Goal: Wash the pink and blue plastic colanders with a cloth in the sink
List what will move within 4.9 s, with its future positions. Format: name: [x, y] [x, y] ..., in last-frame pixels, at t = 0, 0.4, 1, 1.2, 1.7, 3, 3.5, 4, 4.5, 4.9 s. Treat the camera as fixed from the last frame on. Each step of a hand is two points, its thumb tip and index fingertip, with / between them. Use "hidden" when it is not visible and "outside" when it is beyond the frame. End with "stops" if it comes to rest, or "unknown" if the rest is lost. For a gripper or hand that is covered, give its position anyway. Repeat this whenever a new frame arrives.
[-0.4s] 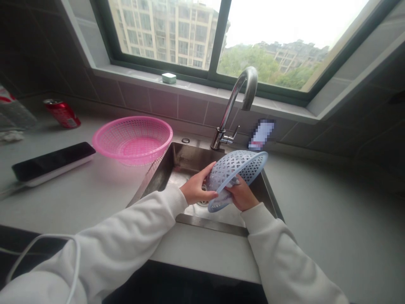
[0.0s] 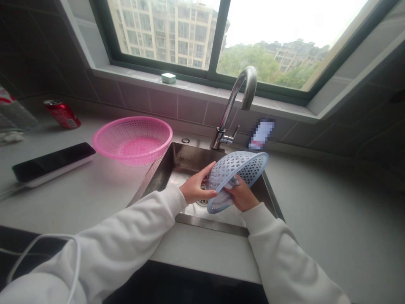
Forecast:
right hand: [221, 185]/[221, 172] [225, 179]/[224, 169] [224, 178]/[223, 168] [233, 172]/[230, 165] [224, 178]/[225, 169] [224, 178]/[225, 169] [223, 180]/[225, 171] [223, 181]/[224, 172] [230, 176]/[227, 170] [223, 180]/[223, 169]

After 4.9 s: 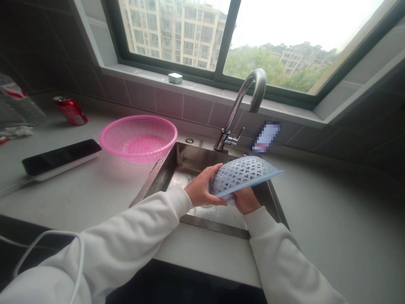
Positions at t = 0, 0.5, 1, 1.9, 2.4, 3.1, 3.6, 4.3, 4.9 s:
white cloth: [230, 198] [232, 193] [239, 194] [238, 195] [247, 187] [233, 201] [232, 201] [232, 196] [228, 194]
right hand: [227, 182]/[227, 171] [234, 178]/[233, 168] [236, 177]/[234, 169] [237, 179]/[234, 170] [243, 174]/[238, 168] [229, 180]/[227, 173] [230, 180]/[227, 171] [235, 180]/[235, 171] [229, 182]/[231, 171]

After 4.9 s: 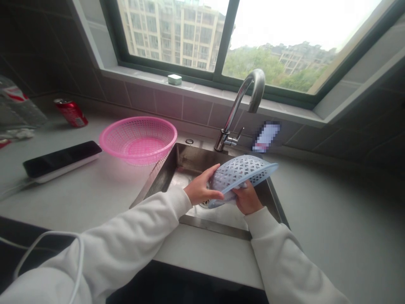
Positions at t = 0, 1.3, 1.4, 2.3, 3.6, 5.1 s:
white cloth: [228, 194] [229, 194] [239, 191] [244, 192] [236, 190] [245, 189]
right hand: [229, 183]/[231, 172] [232, 182]/[233, 170] [240, 177]/[239, 169] [243, 176]/[240, 169] [237, 177]/[235, 170] [237, 188]/[241, 176]

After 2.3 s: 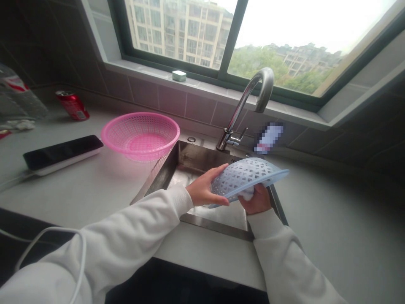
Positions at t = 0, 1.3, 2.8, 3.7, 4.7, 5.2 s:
white cloth: [246, 193] [238, 191] [247, 190] hidden [240, 191] [233, 196]
left hand: [229, 205]/[227, 163] [228, 200]/[226, 162] [223, 202]/[225, 166] [220, 206]/[224, 164] [227, 202]/[224, 163] [227, 204]/[225, 163]
right hand: [245, 177]/[242, 169] [240, 178]/[238, 171] [239, 188]/[243, 177] unknown

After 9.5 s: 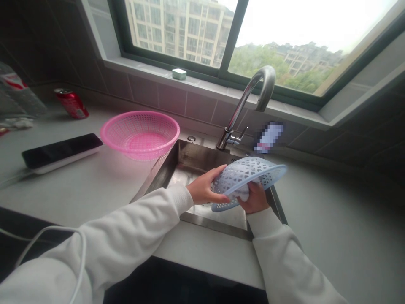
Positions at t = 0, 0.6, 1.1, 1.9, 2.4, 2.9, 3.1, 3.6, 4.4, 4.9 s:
white cloth: [240, 192] [228, 195] [231, 196] [231, 195] [231, 194] [239, 196] [243, 194] [249, 186] [233, 195] [240, 189]
right hand: [240, 176]/[238, 170] [230, 180]/[232, 172] [227, 181]/[229, 170] [228, 181]/[229, 170] [228, 180]/[230, 169] [238, 177]/[237, 169] [240, 178]/[239, 169] [246, 174]/[243, 167] [236, 179]/[237, 171] [238, 179]/[240, 172]

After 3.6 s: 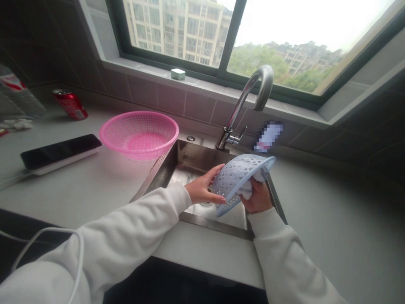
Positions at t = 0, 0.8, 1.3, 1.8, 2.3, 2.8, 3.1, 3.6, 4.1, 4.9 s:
blue plastic colander: [241, 179] [247, 175] [244, 180] [246, 176] [247, 178] [248, 177] [250, 175] [246, 175] [241, 178] [243, 179]
white cloth: [248, 186] [232, 195] [239, 189] [251, 186] [246, 190] [254, 187] [235, 195] [231, 197] stops
right hand: [245, 174]/[242, 166] [235, 178]/[236, 171] [237, 179]/[239, 171] [241, 180]/[246, 169] [240, 180]/[242, 173] [250, 179]/[250, 169] [239, 176]/[238, 168] [229, 181]/[230, 171] [228, 182]/[229, 172] [233, 180]/[231, 170]

